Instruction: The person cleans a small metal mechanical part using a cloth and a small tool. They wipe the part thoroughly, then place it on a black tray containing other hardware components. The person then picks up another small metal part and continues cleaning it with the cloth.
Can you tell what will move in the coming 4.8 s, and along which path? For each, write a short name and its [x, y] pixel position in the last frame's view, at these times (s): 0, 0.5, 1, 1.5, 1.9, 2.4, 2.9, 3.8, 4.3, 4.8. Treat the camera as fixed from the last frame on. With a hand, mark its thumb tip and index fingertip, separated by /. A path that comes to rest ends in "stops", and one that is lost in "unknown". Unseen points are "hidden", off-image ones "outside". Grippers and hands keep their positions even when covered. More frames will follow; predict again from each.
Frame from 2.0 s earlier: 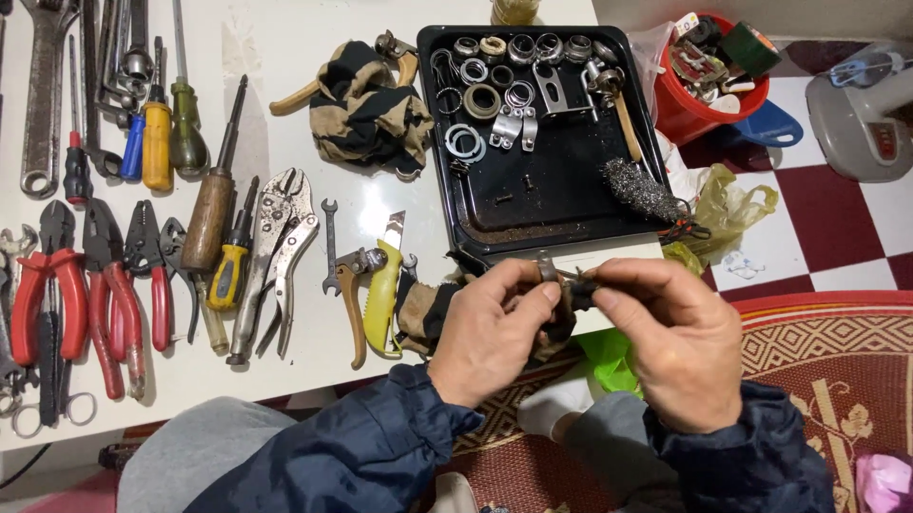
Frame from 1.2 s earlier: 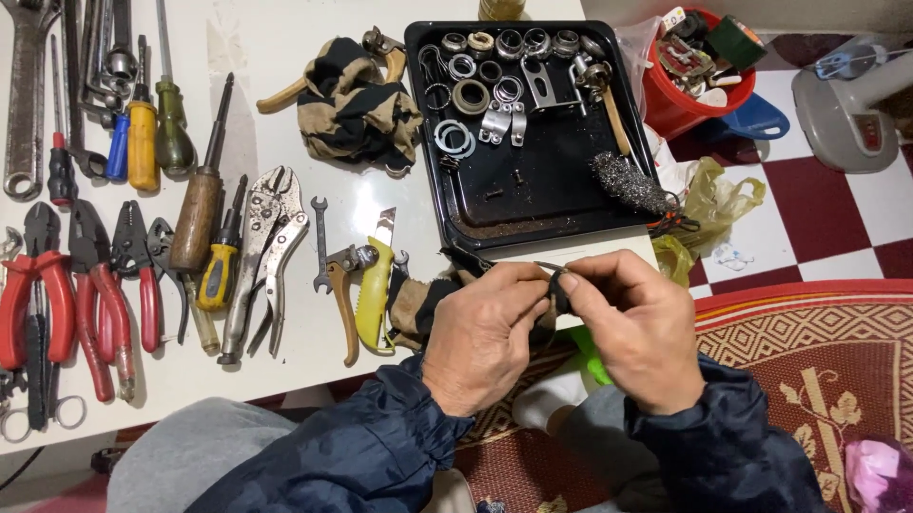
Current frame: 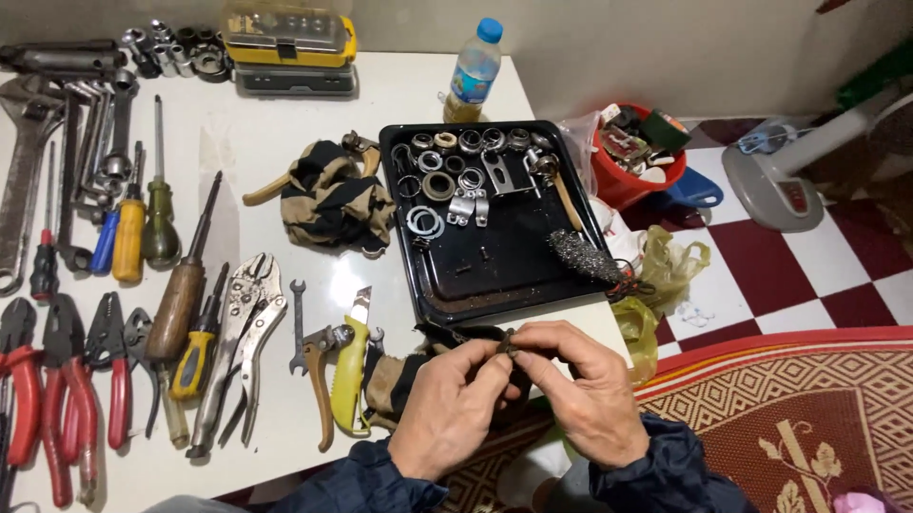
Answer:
black and tan striped rag: [414, 378] [414, 381] [418, 368] [404, 380] [400, 382] [403, 380] [399, 380] [399, 379] [471, 415] [478, 409]
left hand: [501, 365]/[518, 365] [497, 367]/[525, 361] [496, 356]/[516, 356] [492, 355]/[514, 345] [505, 362]/[515, 341] [499, 358]/[503, 334] [500, 368]/[509, 337] [501, 372]/[518, 342] [494, 369]/[510, 330] [492, 357]/[496, 329]
right hand: [524, 365]/[514, 346] [520, 373]/[509, 358] [538, 356]/[528, 335] [515, 352]/[512, 341] [517, 347]/[509, 341] [509, 359]/[498, 354] [513, 363]/[499, 353] [535, 353]/[530, 334] [527, 366]/[514, 349] [525, 381]/[515, 362]

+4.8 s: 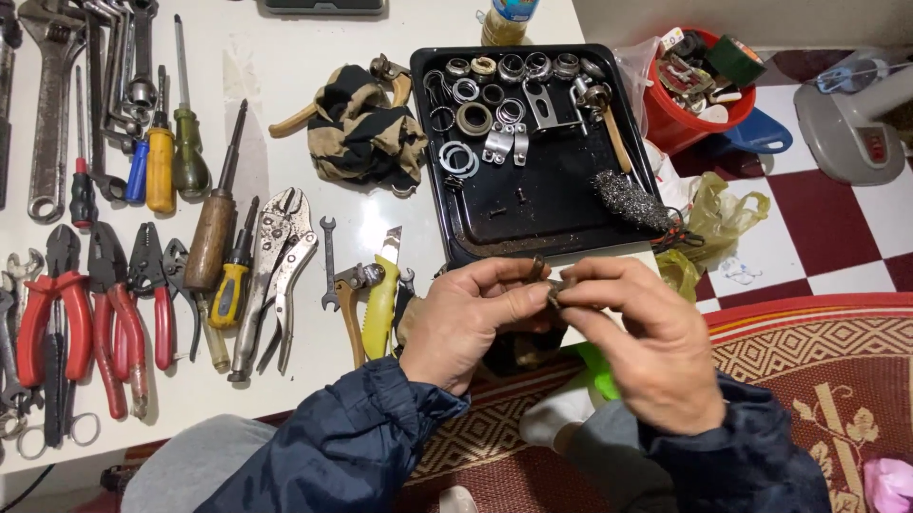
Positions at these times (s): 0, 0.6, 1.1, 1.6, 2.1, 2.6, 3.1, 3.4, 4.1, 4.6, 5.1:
small metal band clamp: [544, 279] [538, 284] [557, 290] [465, 301] [487, 327] [460, 288] [459, 279] [471, 272] [497, 284] stops
brake lever with tan handle: [347, 298] [347, 298] [347, 298] [347, 298] [347, 298] [357, 288] [379, 306] [425, 331] [450, 335] [452, 325] [472, 329]
black and tan striped rag: [516, 349] [522, 352] [496, 344] [463, 368] [433, 355] [478, 362] stops
left hand: [537, 297]/[542, 268] [526, 286]/[537, 286] [513, 300]/[519, 288] [472, 332]/[467, 313] [447, 354]/[441, 310] [358, 297]/[342, 281] [380, 286]/[372, 255] [438, 324]/[436, 286] [461, 343]/[477, 293] [469, 333]/[482, 278] [482, 333]/[499, 274]
right hand: [572, 324]/[563, 303] [564, 309]/[554, 289] [569, 281]/[564, 269] [499, 348]/[462, 310] [499, 327]/[489, 316] [493, 286]/[486, 275] [492, 279]/[484, 263] [506, 272]/[500, 260] [532, 288]/[523, 272] [534, 289]/[522, 259] [533, 286]/[520, 266]

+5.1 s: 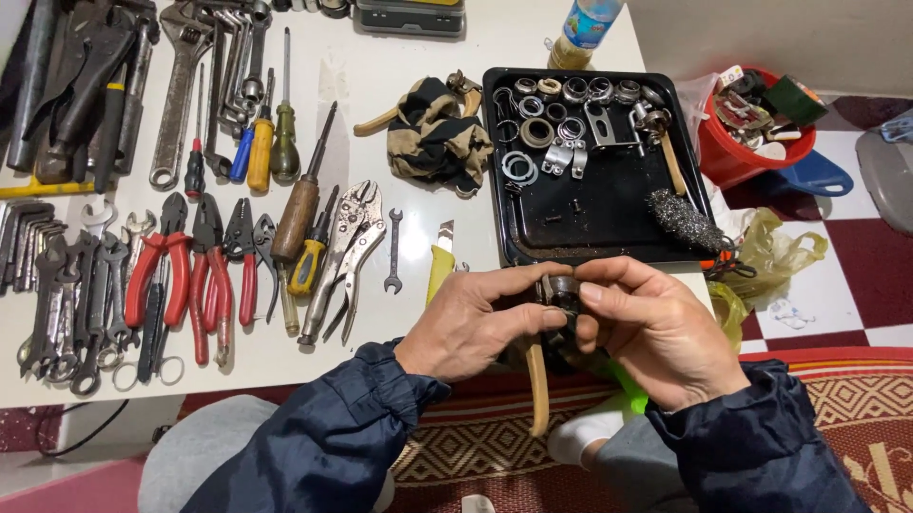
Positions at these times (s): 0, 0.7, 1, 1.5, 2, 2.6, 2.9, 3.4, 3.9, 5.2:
small metal band clamp: [562, 288] [568, 296] [574, 304] [570, 303] [572, 315] [560, 303] [561, 305] [556, 305] [534, 290] [518, 313]
brake lever with tan handle: [534, 325] [524, 326] [524, 317] [518, 312] [526, 322] [524, 312] [525, 316] [531, 316] [529, 325] [514, 330]
small dark bolt: [575, 205] [575, 205] [575, 205] [575, 205] [575, 205] [575, 205] [575, 205] [575, 205] [575, 205] [595, 219]
left hand: [548, 325]/[568, 275] [542, 307]/[558, 291] [546, 326]/[558, 296] [548, 324]/[555, 292] [552, 342]/[560, 307] [538, 325]/[549, 294] [536, 324]/[547, 296] [552, 352]/[551, 299] [553, 307]/[537, 300] [542, 330]/[543, 323]
right hand: [596, 292]/[584, 274] [592, 291]/[573, 278] [595, 291]/[571, 280] [602, 295]/[565, 282] [593, 307]/[565, 289] [586, 298]/[567, 291] [589, 298]/[569, 289] [585, 300]/[568, 297] [561, 283]/[551, 282] [602, 227]/[609, 218]

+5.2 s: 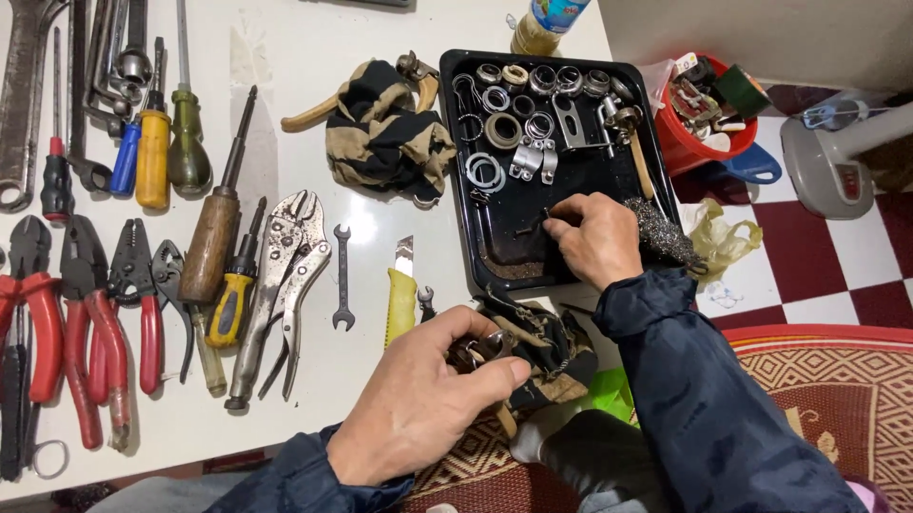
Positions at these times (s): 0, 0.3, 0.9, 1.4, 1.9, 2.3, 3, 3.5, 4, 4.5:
small metal band clamp: [482, 349] [491, 354] [495, 364] [498, 363] [495, 365] [451, 309] [462, 299] hidden hidden hidden
brake lever with tan handle: [478, 369] [478, 370] [480, 374] [483, 372] [482, 374] [437, 322] [454, 313] [423, 290] stops
small dark bolt: [545, 215] [551, 221] [553, 226] [552, 226] [545, 229] [556, 226] [558, 241] [550, 249] [527, 274] [513, 294]
left hand: [513, 373]/[508, 356] [517, 379]/[514, 364] [525, 385]/[521, 369] [529, 386]/[522, 368] [524, 386]/[519, 370] [471, 322]/[452, 309] [477, 310]/[462, 293] [472, 314]/[456, 293] [509, 293]/[504, 260] [507, 296]/[509, 285]
right hand: [553, 225]/[559, 215] [560, 230]/[559, 225] [563, 239]/[555, 226] [561, 241]/[560, 226] [555, 240]/[555, 229] [567, 235]/[562, 236] [567, 252]/[567, 236] [563, 260]/[559, 243] [546, 276]/[537, 270] [529, 299]/[521, 298]

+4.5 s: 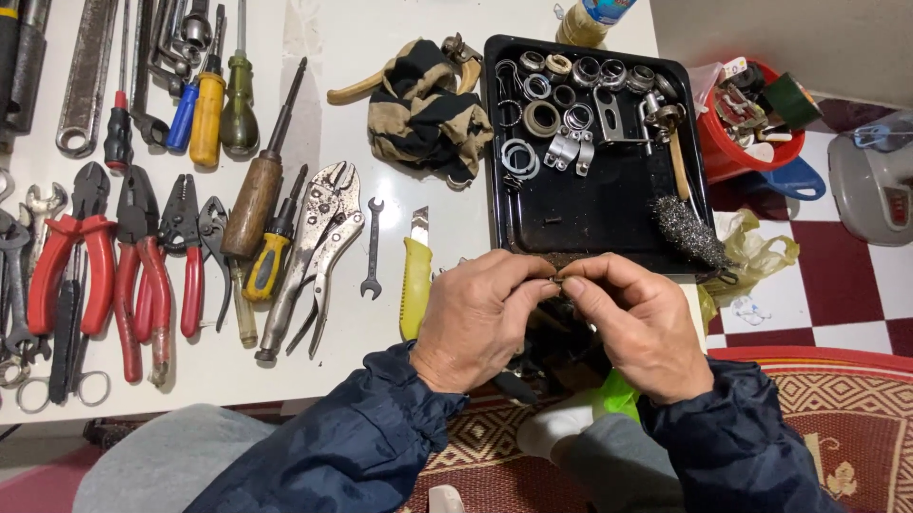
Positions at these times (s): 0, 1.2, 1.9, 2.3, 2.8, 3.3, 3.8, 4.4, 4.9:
black and tan striped rag: [549, 346] [546, 342] [548, 342] [547, 344] [543, 348] [541, 347] [540, 351] [571, 343] [530, 337]
small dark bolt: [556, 279] [560, 285] [558, 287] [561, 289] [558, 290] [554, 291] [552, 293] [553, 292] [555, 300]
left hand: [550, 280]/[553, 270] [548, 276]/[550, 303] [544, 268]/[548, 307] [548, 282]/[549, 295] [548, 267]/[548, 300] [541, 280]/[541, 322] [541, 286]/[541, 328] [547, 287]/[548, 299] [554, 304]/[550, 295]
right hand: [569, 287]/[560, 286] [568, 284]/[563, 272] [565, 289]/[563, 277] [567, 290]/[564, 279] [568, 294]/[563, 281] [566, 310]/[562, 292] [569, 313]/[562, 294] [611, 305]/[610, 294] [619, 253]/[621, 241]

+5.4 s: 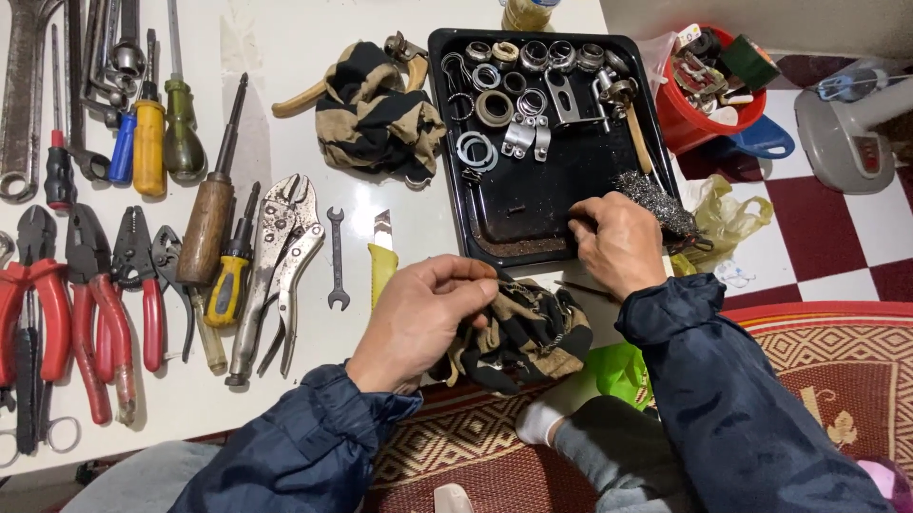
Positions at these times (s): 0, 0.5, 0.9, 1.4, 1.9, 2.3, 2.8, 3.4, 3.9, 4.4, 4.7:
small metal band clamp: hidden hidden hidden hidden [440, 272] [448, 269] [445, 274] [421, 264] [456, 284] [492, 328] [503, 339]
brake lever with tan handle: [434, 268] [434, 268] [434, 268] [434, 268] [437, 301] [440, 299] [435, 297] [422, 307] [431, 319] [450, 355] [455, 365]
small dark bolt: [495, 281] [481, 262] [490, 258] [494, 268] [502, 263] [518, 260] [533, 263] [504, 276] [479, 287] [505, 331] [515, 340]
left hand: [490, 289]/[488, 278] [478, 271]/[468, 268] [480, 264]/[470, 257] [479, 272]/[482, 276] [429, 291]/[446, 258] [429, 284]/[444, 257] [432, 286]/[436, 269] [433, 277]/[428, 244] [453, 317]/[446, 246] [487, 358]/[500, 321] [498, 365]/[497, 337]
right hand: [575, 226]/[573, 214] [602, 216]/[593, 198] [498, 285]/[494, 251] [489, 284]/[489, 272] [510, 282]/[513, 270] [524, 282]/[531, 270] [539, 281]/[531, 265] [467, 287]/[449, 278] [499, 301]/[479, 302] [527, 347]/[514, 360] [532, 348]/[516, 361]

